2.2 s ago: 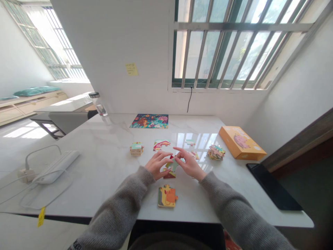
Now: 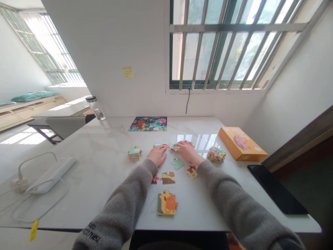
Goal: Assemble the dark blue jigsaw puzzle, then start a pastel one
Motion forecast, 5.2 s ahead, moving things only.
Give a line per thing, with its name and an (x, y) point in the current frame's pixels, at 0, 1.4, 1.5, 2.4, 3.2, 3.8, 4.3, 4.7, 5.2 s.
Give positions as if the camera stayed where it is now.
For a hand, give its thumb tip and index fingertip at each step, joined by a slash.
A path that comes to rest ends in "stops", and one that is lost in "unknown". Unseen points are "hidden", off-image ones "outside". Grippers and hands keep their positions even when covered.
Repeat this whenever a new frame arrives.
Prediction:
plain mint green puzzle piece: (178, 163) (178, 163) (178, 163) (177, 166) (177, 161) (176, 158) (175, 157) (176, 157) (176, 163)
left hand: (166, 154)/(168, 148) (166, 155)/(168, 148) (166, 155)/(168, 148) (169, 165)/(169, 160) (173, 158)/(172, 157) (174, 160)/(173, 154) (171, 160)/(174, 152) (172, 160)/(173, 148) (165, 160)/(165, 153)
right hand: (178, 149)/(174, 146) (175, 148)/(169, 145) (177, 151)/(171, 147) (182, 168)/(179, 162) (178, 160)/(178, 159) (177, 160)/(177, 159) (179, 160)/(175, 150) (181, 159)/(176, 153) (180, 163)/(178, 159)

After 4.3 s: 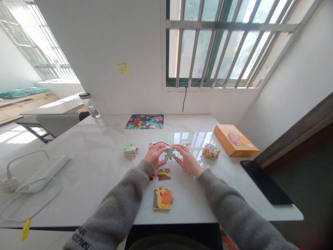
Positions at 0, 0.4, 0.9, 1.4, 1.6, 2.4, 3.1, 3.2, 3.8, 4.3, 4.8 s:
mint and lime green puzzle piece: (130, 148) (130, 148) (130, 148) (130, 148) (130, 148) (129, 150) (132, 152) (135, 152) (167, 158) (171, 159) (169, 160)
left hand: (167, 157)/(170, 149) (168, 157)/(169, 146) (162, 158)/(161, 150) (156, 151)/(160, 148) (138, 149)/(141, 146) (132, 153)/(133, 150) (135, 154)/(135, 150) (138, 154)/(138, 150) (166, 165)/(166, 164) (166, 168)/(171, 163) (167, 165)/(167, 159)
right hand: (175, 156)/(171, 147) (176, 156)/(172, 150) (176, 160)/(174, 156) (176, 162)/(173, 159) (176, 162)/(173, 159) (176, 162)/(173, 159) (176, 162)/(173, 158) (177, 162)/(173, 159) (169, 159)/(167, 154) (175, 156)/(171, 149) (172, 157)/(170, 149)

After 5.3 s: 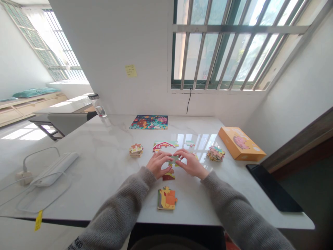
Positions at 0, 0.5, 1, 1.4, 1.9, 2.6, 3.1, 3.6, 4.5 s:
plain mint green puzzle piece: (176, 159) (176, 159) (176, 159) (176, 159) (176, 159) (176, 159) (176, 159) (177, 159) (184, 161)
mint and lime green puzzle piece: (174, 159) (181, 149) (179, 145) (179, 145) (175, 144) (175, 143) (175, 143) (175, 143) hidden
left hand: (170, 166)/(173, 161) (165, 160)/(167, 150) (162, 160)/(163, 153) (162, 160)/(163, 153) (160, 160)/(160, 153) (160, 160)/(159, 152) (160, 160)/(159, 152) (160, 160)/(159, 152) (179, 152)/(184, 149)
right hand: (176, 161)/(174, 156) (183, 154)/(179, 147) (184, 145)/(180, 142) (184, 146)/(179, 143) (179, 146)/(173, 144) (186, 152)/(179, 148) (188, 162)/(182, 158) (181, 161)/(177, 159) (186, 165)/(182, 159)

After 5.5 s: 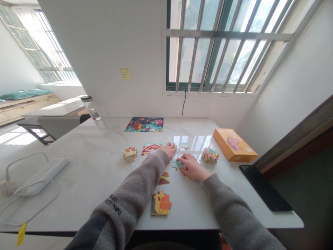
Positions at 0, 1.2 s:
left hand: (173, 151)/(178, 150) (168, 155)/(170, 149)

